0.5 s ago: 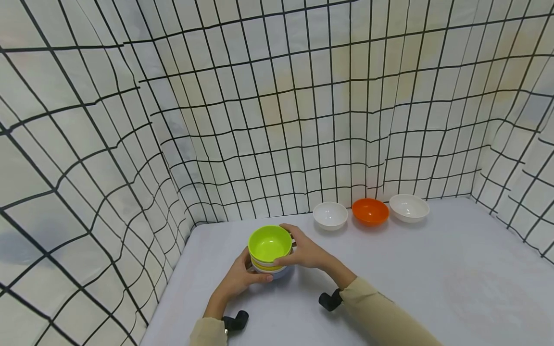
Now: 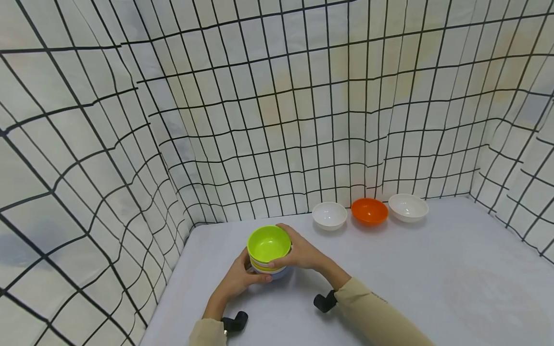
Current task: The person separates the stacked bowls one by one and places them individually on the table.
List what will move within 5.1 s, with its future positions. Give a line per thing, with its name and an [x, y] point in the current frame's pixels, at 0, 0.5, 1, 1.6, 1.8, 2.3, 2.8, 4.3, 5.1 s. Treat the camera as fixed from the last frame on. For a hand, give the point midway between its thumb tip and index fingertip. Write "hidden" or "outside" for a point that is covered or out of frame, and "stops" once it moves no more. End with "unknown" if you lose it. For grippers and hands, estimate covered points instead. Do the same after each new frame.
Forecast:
lime green bowl: [269, 245] [268, 244] [269, 245] [272, 238] [277, 233] [302, 232] [349, 237] [424, 239] [433, 237]
right hand: [261, 242] [260, 242] [259, 243] [262, 236] [267, 232] [293, 231] [338, 236] [415, 237] [423, 236]

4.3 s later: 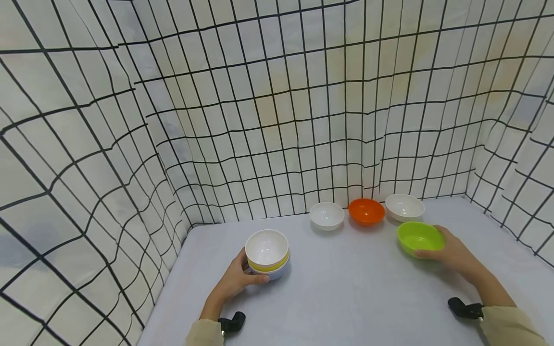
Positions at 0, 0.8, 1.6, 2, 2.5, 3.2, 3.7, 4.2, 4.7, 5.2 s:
right hand: [412, 237] [420, 236] [421, 234] [421, 234] [420, 234] [406, 222] [337, 241] [283, 250] [266, 247] [262, 246]

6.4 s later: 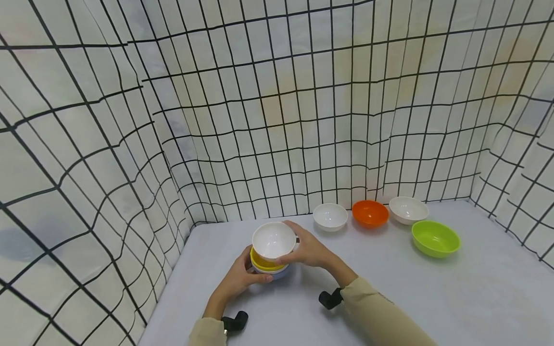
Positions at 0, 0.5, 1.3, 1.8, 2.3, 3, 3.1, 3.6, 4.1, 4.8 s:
wide white bowl: [274, 241] [288, 236] [325, 241] [355, 243] [369, 245] [380, 243] [382, 243] stops
right hand: [268, 239] [279, 235] [316, 240] [345, 242] [359, 243] [371, 243] [372, 243] [374, 241] [376, 240] [373, 232]

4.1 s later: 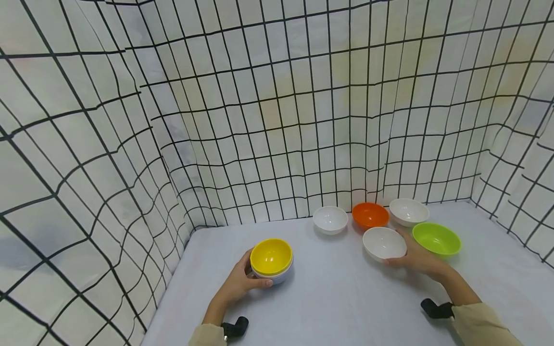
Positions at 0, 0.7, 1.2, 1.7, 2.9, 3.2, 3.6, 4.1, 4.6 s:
right hand: [377, 243] [373, 235] [350, 240] [307, 247] [269, 254] [267, 254] [266, 254] [262, 256] [262, 256]

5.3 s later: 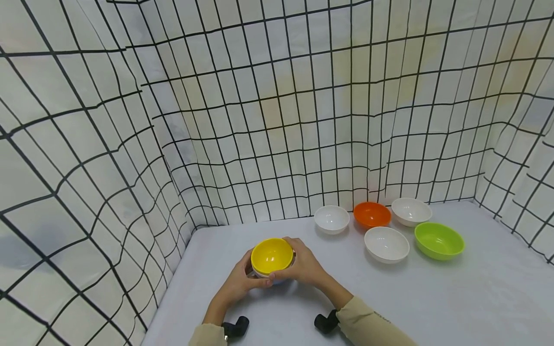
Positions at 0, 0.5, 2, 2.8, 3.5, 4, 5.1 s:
yellow bowl: [272, 256] [273, 255] [290, 232] [310, 235] [330, 248] [333, 248] [336, 247]
right hand: [262, 256] [263, 255] [281, 232] [300, 235] [319, 246] [324, 250] [327, 248]

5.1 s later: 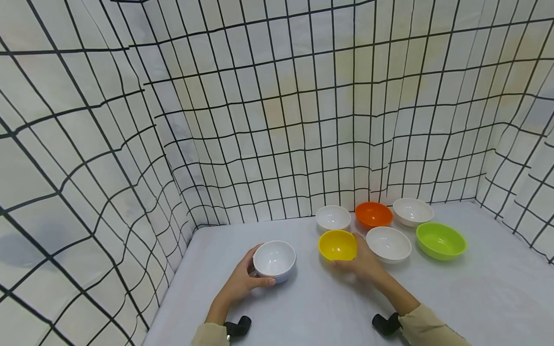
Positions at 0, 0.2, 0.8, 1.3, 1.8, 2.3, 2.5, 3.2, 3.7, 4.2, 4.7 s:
right hand: [329, 247] [329, 247] [329, 248] [328, 248] [330, 244] [324, 239] [312, 244] [277, 255] [272, 255] stops

